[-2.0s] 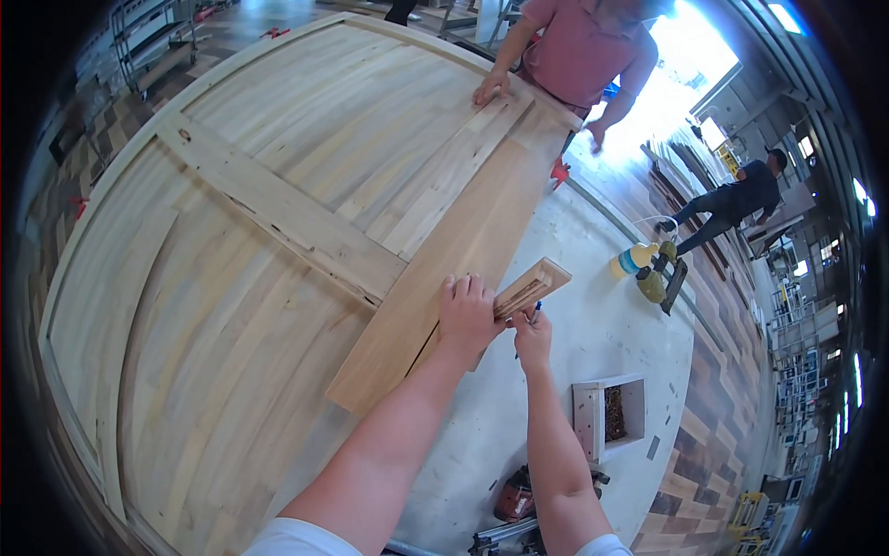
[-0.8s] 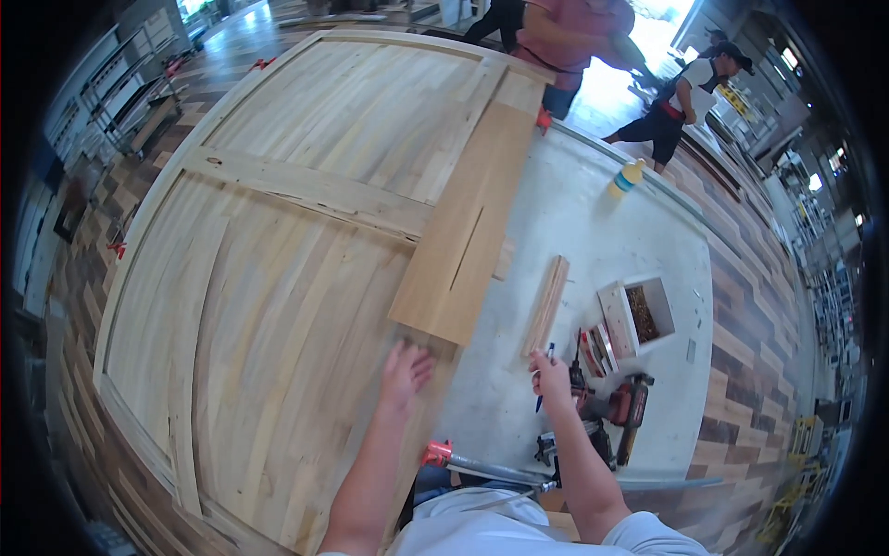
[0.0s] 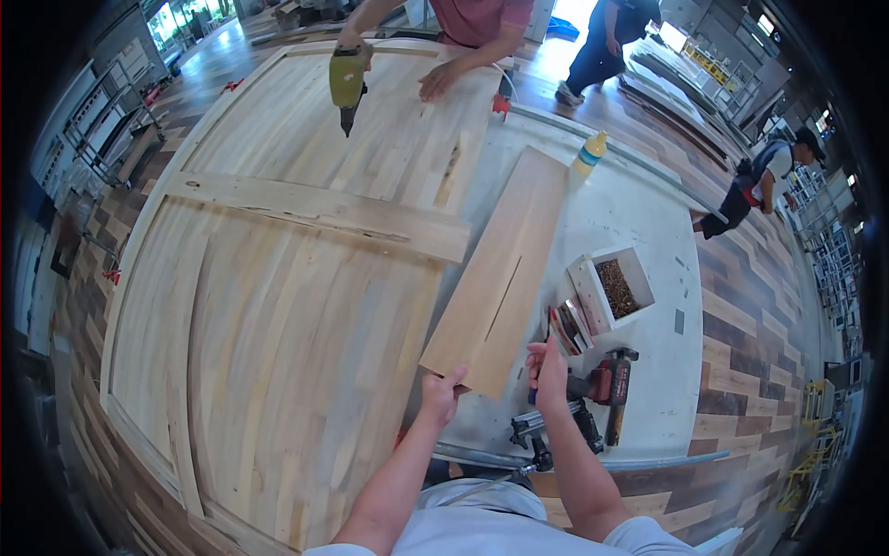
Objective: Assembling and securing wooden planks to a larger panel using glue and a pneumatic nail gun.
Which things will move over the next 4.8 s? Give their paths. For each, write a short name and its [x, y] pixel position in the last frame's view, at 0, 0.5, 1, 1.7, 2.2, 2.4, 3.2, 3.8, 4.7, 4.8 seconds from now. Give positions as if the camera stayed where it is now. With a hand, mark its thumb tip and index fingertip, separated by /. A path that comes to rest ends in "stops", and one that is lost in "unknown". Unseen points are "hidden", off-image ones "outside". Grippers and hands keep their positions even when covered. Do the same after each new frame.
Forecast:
blue pen: [540, 364] hidden hidden [642, 457] [662, 393] [644, 396] [643, 407] stops
wide brown board with a slit: [503, 267] [508, 272] [464, 118] stops
long pale wooden plank: [181, 354] [181, 354] [181, 354] [199, 327] [287, 384] [287, 404] [362, 405] [372, 442] [315, 385] [315, 381]
left hand: [460, 366]/[457, 355] [478, 368]/[479, 376] [308, 420]/[299, 414] [193, 444]/[167, 419] [271, 532]/[229, 501] [293, 544]/[247, 517] outside/[310, 547] outside [308, 535]/[268, 508] [308, 532]/[269, 504]
right hand: [553, 337]/[530, 346] [559, 326]/[541, 353] [594, 324]/[572, 338] [645, 432]/[644, 433] [652, 388]/[654, 390] [651, 382]/[658, 378] [361, 513]/[353, 489] [370, 428]/[373, 405] [307, 408]/[311, 407] [306, 412]/[313, 415]

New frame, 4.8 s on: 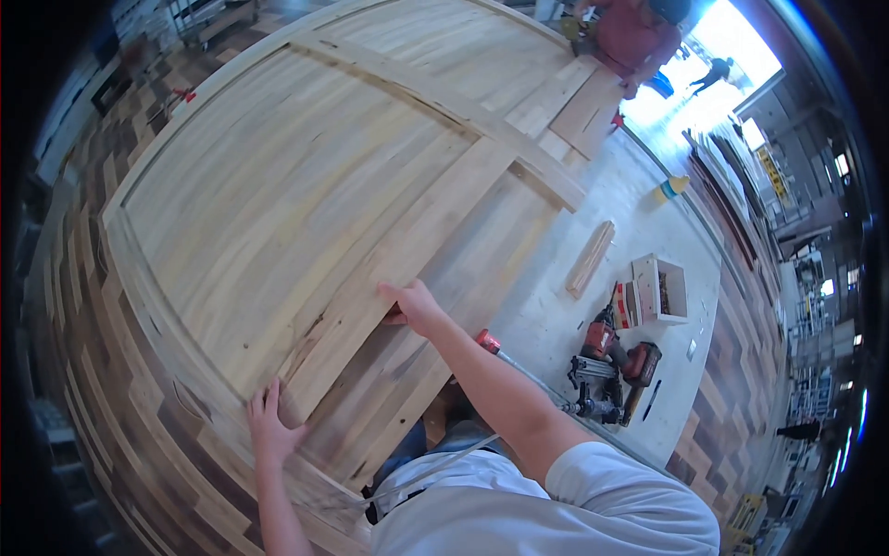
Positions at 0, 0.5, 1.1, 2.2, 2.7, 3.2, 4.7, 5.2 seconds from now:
long pale wooden plank: [396, 257] [405, 252] [381, 247] [378, 232] stops
yellow glue bottle with blue label: [670, 190] [670, 190] [670, 190] [670, 190] [671, 195] [677, 186] [270, 410] [269, 422]
left hand: [305, 427]/[274, 380] [303, 430]/[274, 381] [246, 417]/[255, 402] [267, 436]/[247, 427] [323, 542]/[299, 537] outside [300, 435]/[248, 416] unknown
right hand: [381, 281]/[380, 290] [378, 288]/[387, 311] [360, 293]/[369, 299] [661, 237]/[662, 238] [661, 194]/[676, 201] [668, 185]/[677, 182] [299, 379]/[272, 382] [297, 391]/[269, 391]

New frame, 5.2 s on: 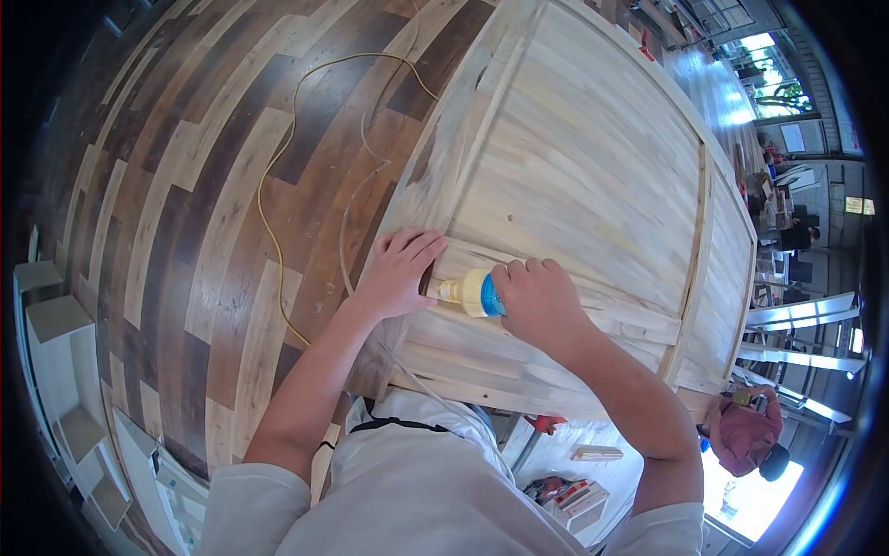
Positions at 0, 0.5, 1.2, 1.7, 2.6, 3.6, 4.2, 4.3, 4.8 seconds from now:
yellow glue bottle with blue label: [481, 293] [500, 276] [574, 321] [623, 333] [672, 346] [698, 347] [705, 349] [703, 350] [704, 372]
right hand: [516, 312]/[511, 283] [531, 297]/[530, 273] [581, 330]/[580, 317] [610, 343]/[614, 331] [654, 357]/[654, 350] [681, 355]/[683, 352] [689, 357]/[691, 354] [687, 356]/[689, 354] [673, 371]/[679, 371]

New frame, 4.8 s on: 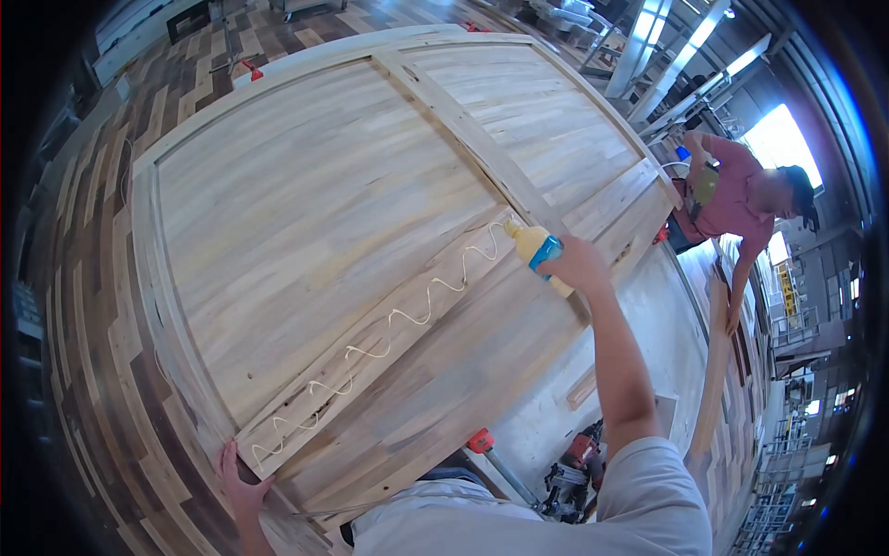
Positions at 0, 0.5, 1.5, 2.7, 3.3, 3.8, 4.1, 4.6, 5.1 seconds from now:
long pale wooden plank: [382, 336] [382, 336] [382, 336] [378, 353] [391, 342] [385, 348] [385, 353] [392, 356] [398, 354]
yellow glue bottle with blue label: [543, 256] [539, 329] [642, 488] [651, 483] stops
left hand: [270, 484]/[231, 444] [266, 470]/[230, 432] [250, 476]/[212, 442] [237, 501]/[250, 491] [246, 522]/[235, 506] [256, 535]/[251, 528] [250, 531]/[247, 525] [249, 499]/[250, 495] [258, 489]/[256, 485]
right hand: [543, 267]/[555, 253] [530, 321]/[529, 307] [634, 483]/[637, 489] [408, 392]/[389, 393] [478, 379]/[469, 370] [452, 369]/[433, 337] [435, 374]/[415, 353] [414, 392]/[394, 370] [413, 392]/[386, 368]

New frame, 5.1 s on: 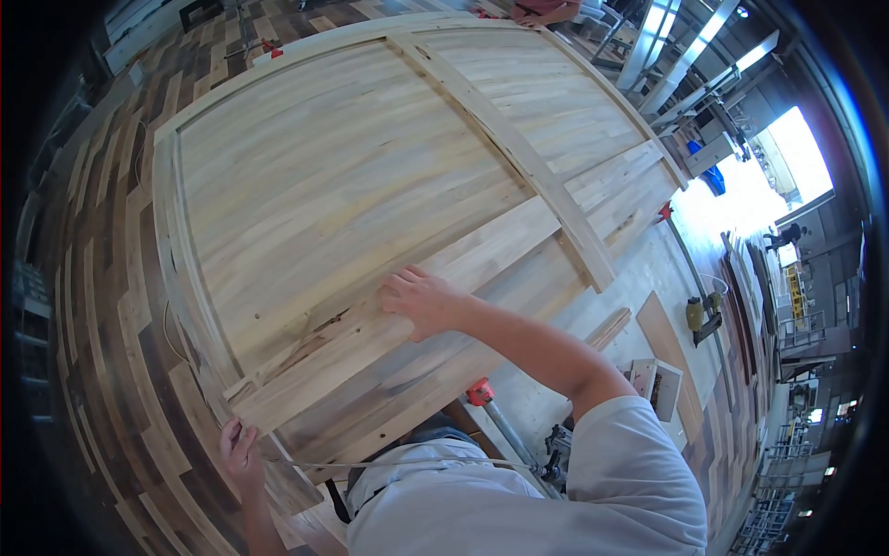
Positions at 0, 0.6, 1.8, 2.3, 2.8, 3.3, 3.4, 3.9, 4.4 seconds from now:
long pale wooden plank: [403, 309] [402, 307] [386, 318] [390, 319] [407, 313] [425, 291] [427, 287] [410, 296] [403, 314]
left hand: [253, 435]/[251, 430] [251, 430]/[250, 425] [262, 414]/[259, 403] [259, 404]/[263, 399] [285, 425]/[261, 391] [272, 428]/[252, 397] [270, 429]/[251, 397] [278, 429]/[255, 398] [274, 410]/[252, 370]
right hand: [415, 333]/[390, 307] [413, 332]/[386, 308] [426, 324]/[404, 304] [425, 328]/[405, 307] [415, 339]/[388, 312] [538, 245]/[550, 243] [539, 242]/[551, 242] [540, 248]/[553, 250] [444, 455]/[452, 447]

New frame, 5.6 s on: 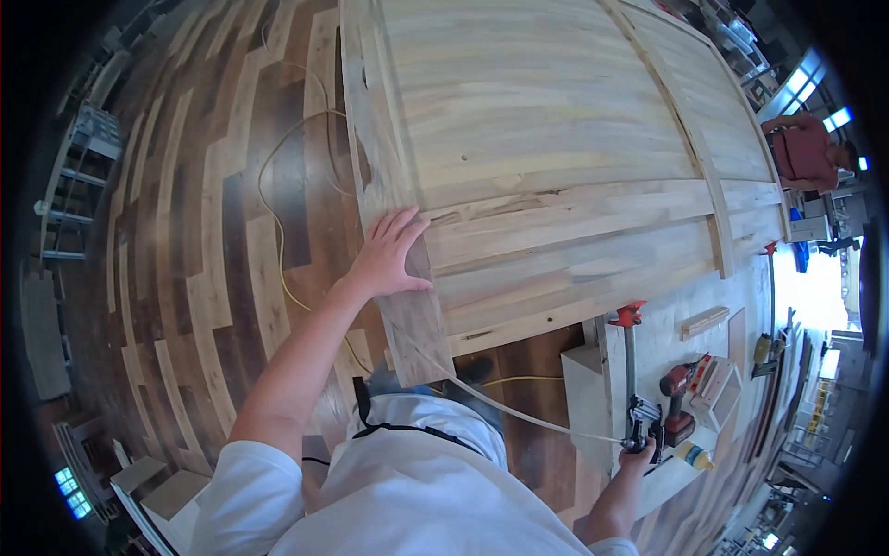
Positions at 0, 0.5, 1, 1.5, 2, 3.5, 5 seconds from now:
black pneumatic nail gun: [643, 428] [667, 432] [643, 402] [629, 399] [601, 373] [545, 312] [771, 361]
left hand: [427, 283]/[421, 220] [429, 279]/[432, 221] [423, 275]/[430, 220] [421, 236]/[424, 205] [424, 238]/[424, 208] [419, 244]/[420, 215] [666, 212]/[668, 175]
right hand: [649, 434]/[647, 438] [669, 450]/[667, 450] [647, 433]/[643, 430] [642, 428]/[630, 430] [592, 403]/[594, 403] [543, 340]/[548, 321] [774, 393]/[773, 382]

